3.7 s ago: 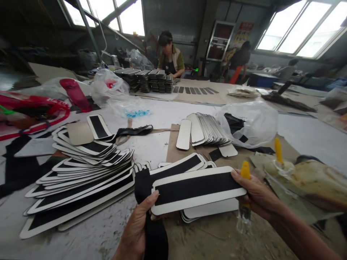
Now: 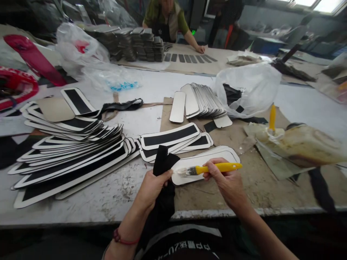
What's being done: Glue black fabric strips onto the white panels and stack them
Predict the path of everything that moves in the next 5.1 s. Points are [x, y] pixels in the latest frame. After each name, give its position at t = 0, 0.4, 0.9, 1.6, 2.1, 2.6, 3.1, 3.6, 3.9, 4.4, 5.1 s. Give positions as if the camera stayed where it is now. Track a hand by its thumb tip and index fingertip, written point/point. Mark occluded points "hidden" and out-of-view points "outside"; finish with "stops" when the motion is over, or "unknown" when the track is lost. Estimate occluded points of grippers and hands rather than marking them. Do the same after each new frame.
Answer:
yellow-handled glue brush: [210, 168] [238, 164] [251, 172] [243, 172] [272, 172] [205, 165] [209, 172] [255, 163] [193, 162] [181, 162] [225, 153]
bundle of black fabric strips: [163, 168] [162, 168] [163, 167] [163, 168] [159, 167] [146, 176] [168, 183] [157, 190] [161, 166] [162, 164] [164, 164]
black fabric strip: hidden hidden hidden hidden hidden hidden [191, 164] [261, 191] [208, 174] [202, 169] [202, 165]
left hand: [174, 170]/[167, 179] [175, 171]/[165, 182] [175, 171]/[166, 184] [175, 170]/[166, 184] [173, 168]/[168, 169] [163, 174]/[171, 183] [184, 189]/[188, 195] [173, 195]/[172, 202] [175, 171]/[172, 174] [176, 168]/[172, 176] [179, 169]/[170, 183]
right hand: [208, 163]/[208, 165] [234, 161]/[234, 162] [243, 169]/[238, 167] [239, 171]/[236, 170] [265, 167]/[263, 165] [191, 163]/[186, 165] [192, 163]/[198, 173] [231, 166]/[239, 172] [187, 170]/[195, 173] [180, 167]/[184, 168] [223, 156]/[227, 157]

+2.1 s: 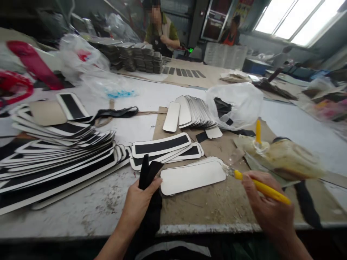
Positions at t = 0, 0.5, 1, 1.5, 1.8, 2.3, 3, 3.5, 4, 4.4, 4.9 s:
yellow-handled glue brush: [255, 185] [190, 176] [195, 184] [239, 175] [182, 173] [171, 172] [216, 165] [213, 164] [213, 164] [230, 162] [234, 170]
bundle of black fabric strips: [149, 177] [131, 186] [155, 194] [144, 201] [150, 177] [152, 174] [153, 174] [153, 174] [154, 174] [154, 172] [144, 175]
long white panel: [192, 177] [192, 177] [192, 177] [192, 177] [192, 177] [192, 177] [192, 177] [192, 177] [192, 177] [192, 177] [188, 183]
black fabric strip: hidden hidden [175, 175] [239, 204] [195, 186] [192, 180] [191, 176] [191, 176] [190, 177] [193, 177] [189, 182]
left hand: [162, 178]/[157, 180] [148, 185]/[156, 195] [169, 201]/[174, 208] [160, 207]/[159, 216] [164, 181]/[161, 185] [166, 179]/[161, 187] [168, 180]/[159, 194] [169, 179]/[161, 189] [169, 180]/[161, 190] [169, 179]/[160, 193] [163, 182]/[151, 193]
right hand: [249, 180]/[247, 178] [176, 174]/[172, 176] [179, 174]/[185, 185] [217, 179]/[225, 184] [176, 181]/[184, 185] [170, 178]/[174, 179] [214, 167]/[218, 169] [211, 168]/[216, 168] [212, 169]/[216, 169] [226, 164]/[231, 166] [225, 170]/[229, 180]

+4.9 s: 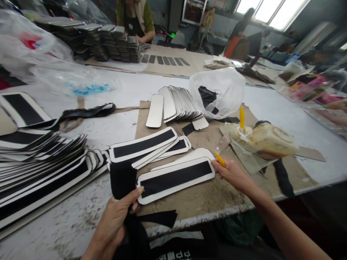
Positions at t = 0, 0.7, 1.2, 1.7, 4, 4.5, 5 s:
yellow-handled glue brush: [221, 160] [229, 173] [222, 171] [220, 171] [281, 125] [255, 124] [259, 144]
bundle of black fabric strips: [123, 182] [110, 191] [107, 189] [107, 187] hidden hidden [143, 171]
long white panel: [176, 179] [179, 180] [174, 177] [177, 177] [145, 144] stops
black fabric strip: [176, 179] [179, 180] [174, 177] [177, 177] [145, 144] stops
left hand: [146, 186]/[135, 200] [132, 192]/[121, 207] [129, 189]/[125, 195] [128, 185]/[126, 184] unknown
right hand: [212, 162]/[217, 171] [213, 166]/[220, 173] [208, 164]/[214, 173] [205, 170]/[215, 180] [274, 120]/[272, 123] [249, 125]/[249, 126] [260, 139]/[253, 141]

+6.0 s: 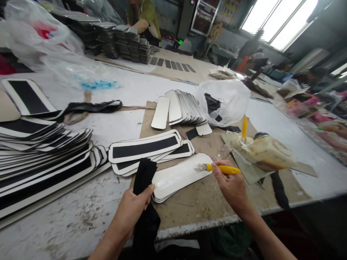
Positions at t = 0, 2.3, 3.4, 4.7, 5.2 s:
yellow-handled glue brush: [218, 168] [282, 173] [168, 170] [207, 160] [220, 157]
bundle of black fabric strips: [144, 179] [155, 222] [141, 177] [147, 171] [146, 172]
black fabric strip: hidden [291, 236] [182, 181] [183, 174] [185, 174]
left hand: [157, 183]/[147, 203] [170, 230]/[165, 246] [157, 185]/[151, 190] [159, 179]/[147, 196] [158, 178]/[146, 196]
right hand: [214, 166]/[213, 167] [260, 163]/[249, 169] [169, 181]/[174, 179] [206, 164]/[209, 164] [213, 160]/[218, 161]

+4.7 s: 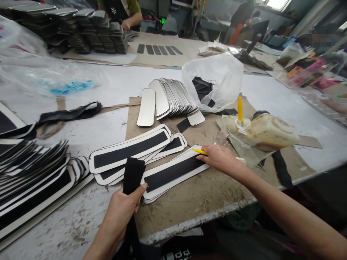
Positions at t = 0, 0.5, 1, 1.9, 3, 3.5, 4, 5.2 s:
yellow-handled glue brush: [201, 152] [214, 147] [223, 152] [226, 172] [217, 166] [218, 175] [212, 166] [221, 167]
bundle of black fabric strips: [133, 177] [133, 177] [133, 176] [92, 207] [92, 205] [83, 207] [93, 200] [89, 209]
long white panel: [175, 172] [175, 172] [181, 170] [166, 185] [163, 183] [165, 182] [161, 179] [164, 179]
black fabric strip: [175, 172] [177, 171] [181, 170] [167, 184] [163, 182] [165, 182] [161, 179] [164, 179]
left hand: [148, 182]/[136, 203] [147, 181]/[136, 203] [147, 183]/[139, 194] [116, 208]/[105, 228] [124, 205]/[118, 196] [119, 207]/[118, 200] [119, 200]/[102, 222] [127, 205]/[119, 197]
right hand: [200, 157]/[204, 155] [207, 151]/[213, 151] [209, 157]/[216, 159] [208, 161]/[216, 172] [202, 161]/[210, 168] [206, 159]/[210, 167] [197, 159]/[205, 166] [204, 158]/[209, 160]

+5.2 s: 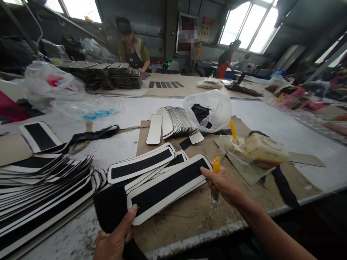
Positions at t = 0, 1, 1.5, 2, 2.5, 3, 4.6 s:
yellow-handled glue brush: [216, 176] [190, 160] [192, 146] [208, 171] [189, 183] [212, 170] [188, 185]
bundle of black fabric strips: [111, 208] [92, 188] [91, 171] [118, 182] [142, 192] [142, 195] [108, 206]
long white panel: [169, 187] [156, 167] [139, 160] stops
black fabric strip: [169, 187] [156, 167] [139, 160] stops
left hand: [140, 206]/[132, 203] [111, 184]/[101, 205] [113, 169]/[103, 181] unknown
right hand: [201, 168]/[206, 171] [178, 147]/[186, 158] [178, 137]/[182, 147] [213, 153]/[203, 164] [183, 177]/[186, 182] [206, 167]/[208, 170] [186, 175]/[181, 187]

